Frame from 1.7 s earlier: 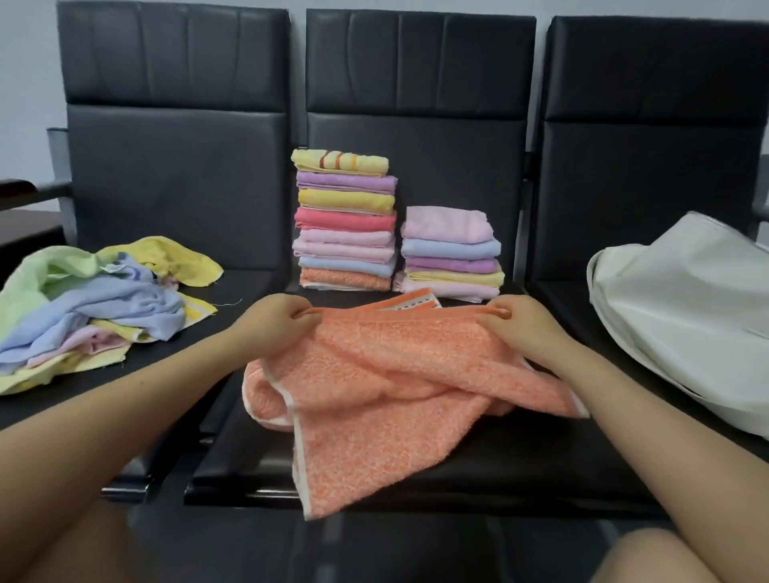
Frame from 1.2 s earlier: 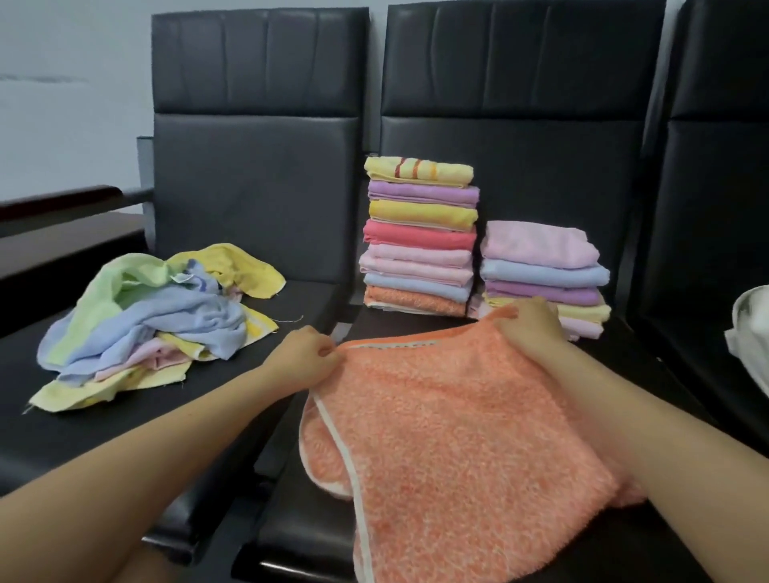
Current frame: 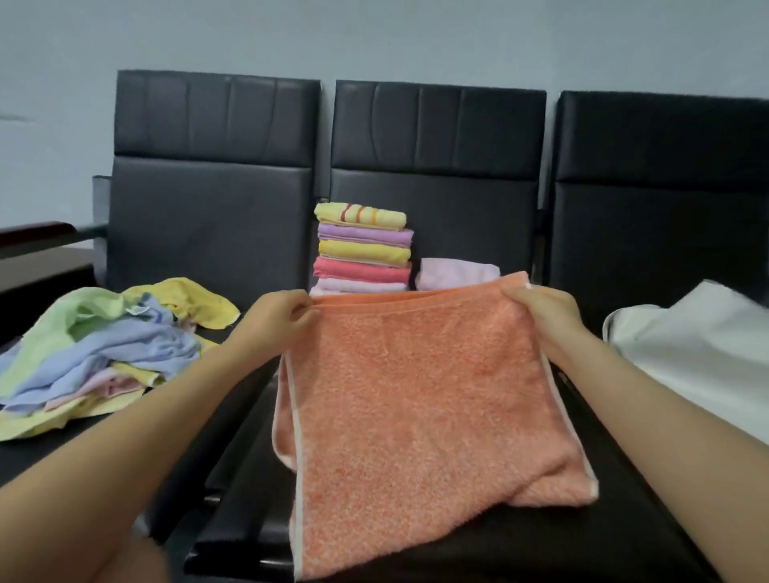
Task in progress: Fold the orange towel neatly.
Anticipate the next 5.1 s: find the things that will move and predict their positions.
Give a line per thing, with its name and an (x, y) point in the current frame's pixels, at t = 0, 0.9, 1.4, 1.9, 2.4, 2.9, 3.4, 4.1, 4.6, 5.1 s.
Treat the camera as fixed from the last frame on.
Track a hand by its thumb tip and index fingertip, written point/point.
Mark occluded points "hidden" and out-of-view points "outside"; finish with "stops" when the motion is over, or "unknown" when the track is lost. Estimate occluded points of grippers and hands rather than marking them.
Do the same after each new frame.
orange towel: (421, 409) (423, 394) (416, 455) (412, 446) (399, 423) (402, 430) (395, 427) (409, 407) (405, 410) (403, 439)
left hand: (314, 309)/(305, 320) (321, 207)/(317, 222) (321, 322)/(327, 322) (365, 340)/(361, 322) (483, 529)/(472, 478) (453, 539)/(456, 494) (437, 545)/(432, 498) (421, 448)/(382, 446) (318, 387)/(307, 407) (312, 388)/(295, 412)
right hand: (501, 285)/(503, 292) (540, 219)/(547, 224) (496, 350)/(489, 354) (482, 359)/(485, 342) (530, 452)/(535, 435) (554, 469)/(541, 431) (456, 515)/(471, 515) (452, 444)/(478, 448) (496, 389)/(510, 415) (488, 401)/(488, 400)

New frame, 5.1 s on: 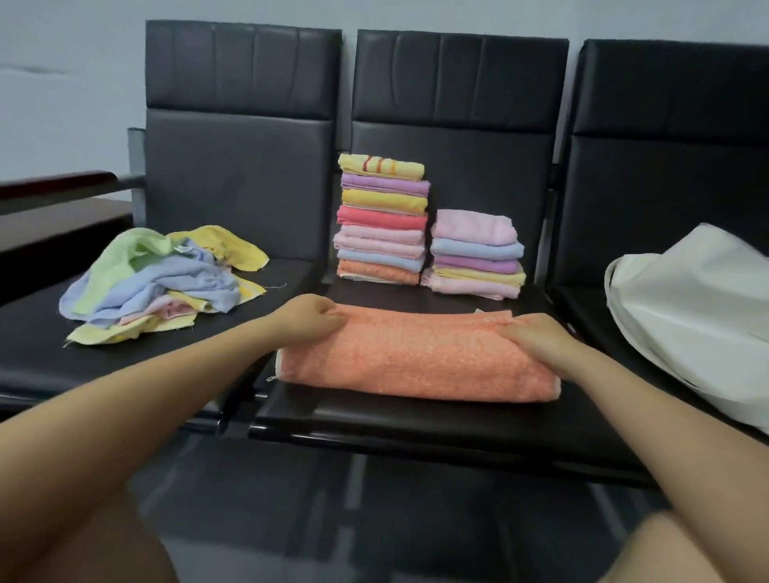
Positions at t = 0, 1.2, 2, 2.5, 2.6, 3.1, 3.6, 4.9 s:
orange towel: (418, 355) (440, 338) (407, 340) (403, 341) (403, 341) (403, 340) (388, 322) (398, 275)
left hand: (342, 311)/(328, 330) (428, 305)/(428, 299) (405, 294)/(413, 303) (399, 319)/(395, 302) (399, 318)/(395, 301) (400, 315)/(397, 314) (378, 275)/(406, 297) (374, 249)/(390, 264)
right hand: (492, 326)/(493, 326) (489, 316)/(515, 330) (422, 292)/(416, 307) (417, 319)/(425, 303) (416, 318)/(424, 304) (417, 319)/(442, 319) (384, 289)/(378, 286) (429, 251)/(414, 262)

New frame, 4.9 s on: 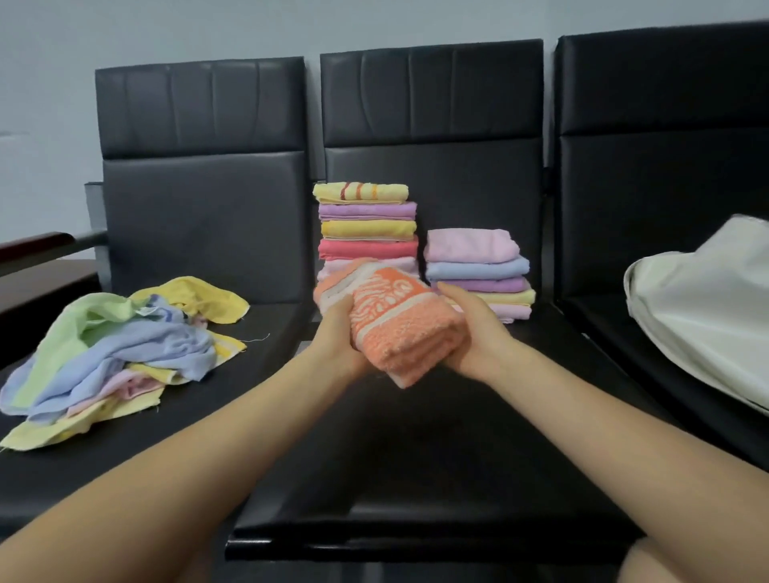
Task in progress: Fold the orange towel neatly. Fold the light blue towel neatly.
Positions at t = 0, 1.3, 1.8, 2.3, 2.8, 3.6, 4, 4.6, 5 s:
orange towel: (394, 319) (474, 234) stops
light blue towel: (135, 349) (135, 349) (135, 349) (154, 360) (195, 333) (299, 383) (266, 402) (345, 251) (456, 393)
light green towel: (78, 328) (78, 328) (78, 328) (78, 328) (78, 328) (138, 338) (85, 369) (77, 382) (77, 382)
left hand: (363, 290)/(384, 303) (444, 230)/(437, 219) (190, 317)/(209, 337) (42, 386)/(44, 380) (28, 376)/(51, 394) (152, 301)/(158, 319) (50, 341)/(59, 371) (221, 282)/(256, 306) (406, 307)/(420, 319)
right hand: (428, 285)/(411, 299) (502, 221)/(515, 215) (295, 339)/(306, 359) (121, 325)/(133, 341) (162, 270)/(163, 285) (244, 290)/(254, 307) (190, 372)/(209, 378) (314, 137)/(312, 160) (425, 312)/(424, 322)

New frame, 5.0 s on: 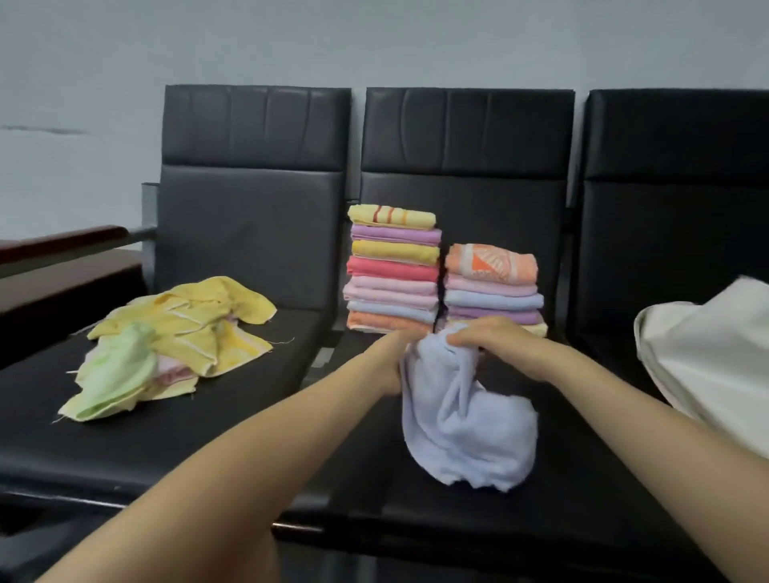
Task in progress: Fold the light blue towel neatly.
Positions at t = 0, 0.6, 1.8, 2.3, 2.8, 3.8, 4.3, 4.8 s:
light blue towel: (463, 415) (438, 461) (439, 427) (431, 423) (441, 411) (449, 421) (478, 395) (478, 415)
left hand: (426, 330)/(437, 342) (399, 377)/(396, 385) (365, 337)/(344, 322) (396, 381)/(380, 399) (397, 348)/(405, 351) (429, 386)/(426, 397) (402, 324)/(394, 329) (418, 384)/(392, 405)
right hand: (444, 337)/(442, 346) (442, 361)/(450, 401) (514, 336)/(515, 322) (455, 390)/(467, 402) (482, 336)/(471, 341) (470, 415)/(488, 421) (566, 347)/(557, 346) (541, 413)/(567, 428)

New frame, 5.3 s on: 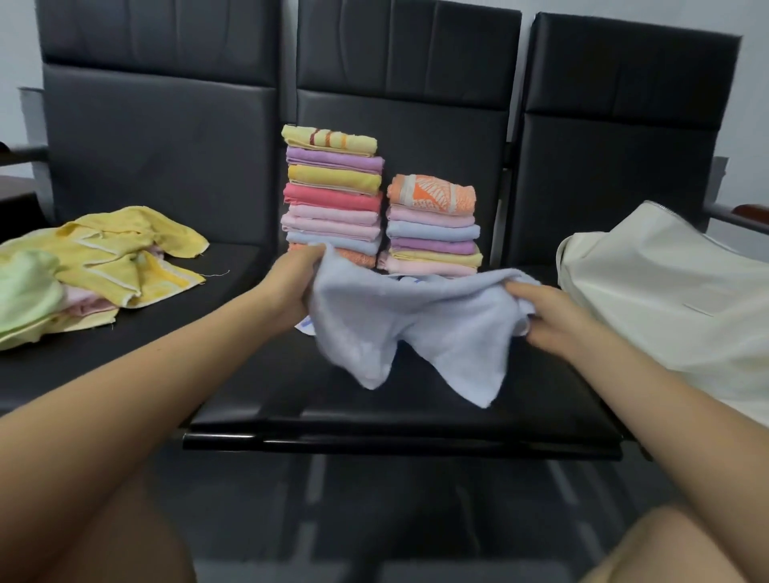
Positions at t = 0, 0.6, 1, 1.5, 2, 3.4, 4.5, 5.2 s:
light blue towel: (418, 319) (418, 349) (405, 333) (390, 318) (389, 316) (424, 359) (412, 296) (371, 255)
left hand: (330, 254)/(343, 263) (342, 304)/(330, 274) (397, 401)/(387, 381) (354, 298)/(342, 314) (319, 282)/(300, 305) (327, 282)/(326, 287) (296, 200)/(300, 219) (268, 33)/(275, 61)
right hand: (493, 280)/(489, 279) (473, 320)/(488, 293) (417, 404)/(414, 383) (399, 311)/(405, 309) (441, 277)/(447, 294) (456, 322)/(465, 324) (494, 219)/(489, 221) (516, 85)/(497, 66)

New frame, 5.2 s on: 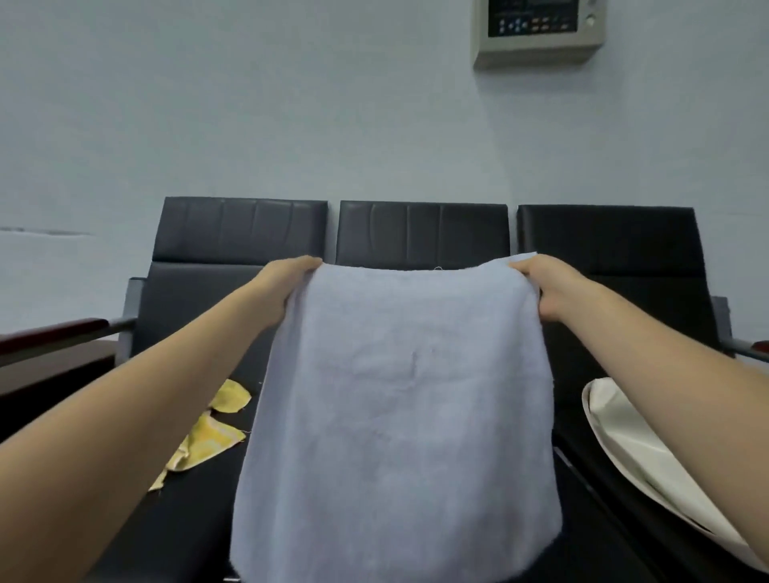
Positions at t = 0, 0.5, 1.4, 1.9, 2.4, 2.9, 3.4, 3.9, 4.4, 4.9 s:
light blue towel: (402, 421) (427, 518) (430, 537) (423, 510) (419, 501) (421, 486) (427, 475) (427, 515) (418, 494) (411, 492)
left hand: (325, 262)/(328, 276) (331, 411)/(328, 426) (377, 437)/(374, 418) (409, 568)/(400, 570) outside/(387, 571) (389, 468)/(354, 466) (350, 426)/(345, 447) (340, 452)/(343, 471) (323, 427)/(329, 434) (325, 436)/(326, 437)
right hand: (507, 283)/(489, 271) (502, 414)/(505, 430) (466, 437)/(469, 418) (439, 565)/(451, 558) (435, 541)/(439, 551) (468, 480)/(485, 487) (523, 444)/(515, 449) (516, 500)/(512, 482) (508, 437)/(501, 446) (489, 439)/(496, 439)

